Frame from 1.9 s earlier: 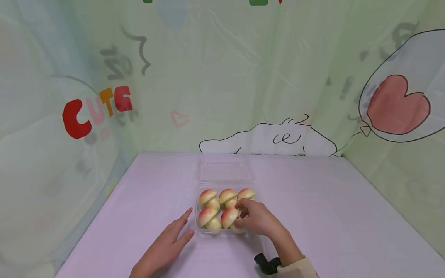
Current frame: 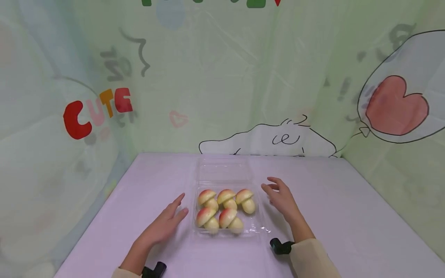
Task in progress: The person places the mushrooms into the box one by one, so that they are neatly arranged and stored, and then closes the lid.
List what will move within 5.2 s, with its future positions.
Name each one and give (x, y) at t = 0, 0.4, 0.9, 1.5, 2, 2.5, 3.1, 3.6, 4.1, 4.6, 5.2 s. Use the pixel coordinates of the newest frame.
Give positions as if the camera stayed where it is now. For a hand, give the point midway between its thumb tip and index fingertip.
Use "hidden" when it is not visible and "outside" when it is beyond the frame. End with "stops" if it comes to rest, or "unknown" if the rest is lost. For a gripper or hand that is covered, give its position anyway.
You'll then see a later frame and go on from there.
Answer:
left hand: (196, 201) (202, 192) (202, 179) (205, 178) (205, 177) (204, 178) (204, 178) (204, 179) (204, 182) (205, 184) (201, 183)
right hand: (274, 181) (269, 178) (264, 176) (263, 177) (264, 176) (263, 176) (264, 177) (265, 179) (265, 182) (269, 181) (269, 184)

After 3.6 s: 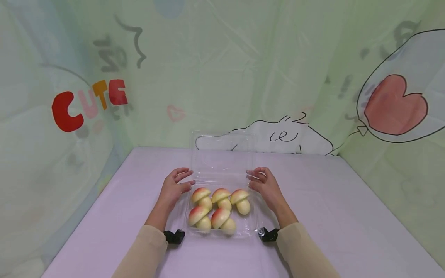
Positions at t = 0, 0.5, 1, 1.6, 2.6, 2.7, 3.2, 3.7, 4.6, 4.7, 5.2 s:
clear plastic box with hinged lid: (222, 195) (221, 198) (222, 201) (222, 206) (221, 209) stops
left hand: (201, 176) (200, 179) (201, 181) (197, 180) (199, 189) (199, 190) (198, 196) (196, 202) (195, 211) stops
right hand: (262, 177) (262, 180) (266, 179) (266, 182) (265, 190) (265, 190) (265, 194) (267, 201) (269, 213) (269, 214) (269, 217)

